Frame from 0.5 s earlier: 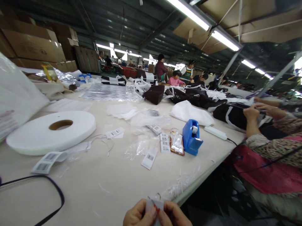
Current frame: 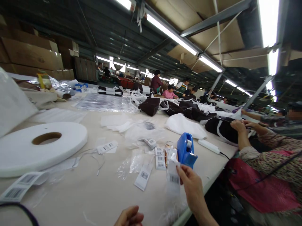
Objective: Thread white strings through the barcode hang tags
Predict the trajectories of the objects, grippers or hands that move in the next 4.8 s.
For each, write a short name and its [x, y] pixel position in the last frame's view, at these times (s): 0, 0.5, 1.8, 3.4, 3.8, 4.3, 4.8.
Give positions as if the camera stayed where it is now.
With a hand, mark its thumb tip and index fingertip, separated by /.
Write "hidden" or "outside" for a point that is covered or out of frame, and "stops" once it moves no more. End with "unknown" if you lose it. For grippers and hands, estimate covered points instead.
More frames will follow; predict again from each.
barcode hang tag in clear sleeve: [174, 175] [156, 158] stops
barcode hang tag in clear sleeve: [143, 176] [143, 176] [133, 176] [142, 175] stops
right hand: [175, 167]/[174, 171] [153, 174]/[151, 172] [135, 177]/[138, 172] [154, 168]/[154, 167] [158, 155]/[153, 154] [152, 147]/[155, 148] [151, 142]/[154, 146]

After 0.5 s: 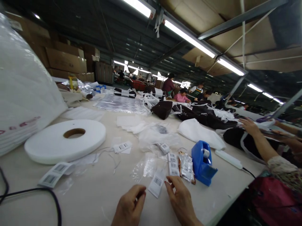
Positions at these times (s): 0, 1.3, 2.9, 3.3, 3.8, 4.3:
barcode hang tag in clear sleeve: [157, 182] [147, 181] [157, 181] stops
left hand: [146, 195]/[148, 192] [140, 178]/[142, 185] [149, 192]/[149, 204] [148, 192]/[146, 202] unknown
right hand: [167, 181]/[166, 180] [150, 182]/[153, 177] [170, 176]/[168, 175] [172, 161]/[167, 160] [165, 152]/[168, 153] [166, 148]/[169, 152]

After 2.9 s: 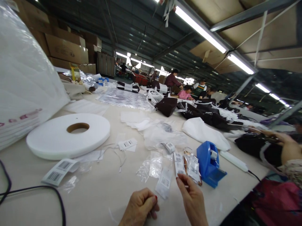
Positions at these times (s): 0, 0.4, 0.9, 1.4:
right hand: [178, 178]/[175, 176] [178, 162]/[173, 160] [171, 151]/[173, 153] [174, 148]/[177, 153]

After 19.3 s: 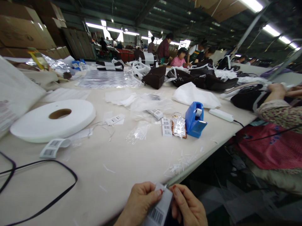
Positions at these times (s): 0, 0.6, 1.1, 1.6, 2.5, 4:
left hand: [165, 188]/[160, 197] [167, 182]/[162, 186] [167, 187]/[164, 193] [167, 189]/[165, 196] [169, 195]/[168, 197] [166, 194]/[166, 196]
right hand: [174, 186]/[167, 193] [169, 178]/[170, 184] [171, 184]/[169, 187] [173, 186]/[170, 192] [172, 190]/[171, 201] [172, 187]/[169, 193]

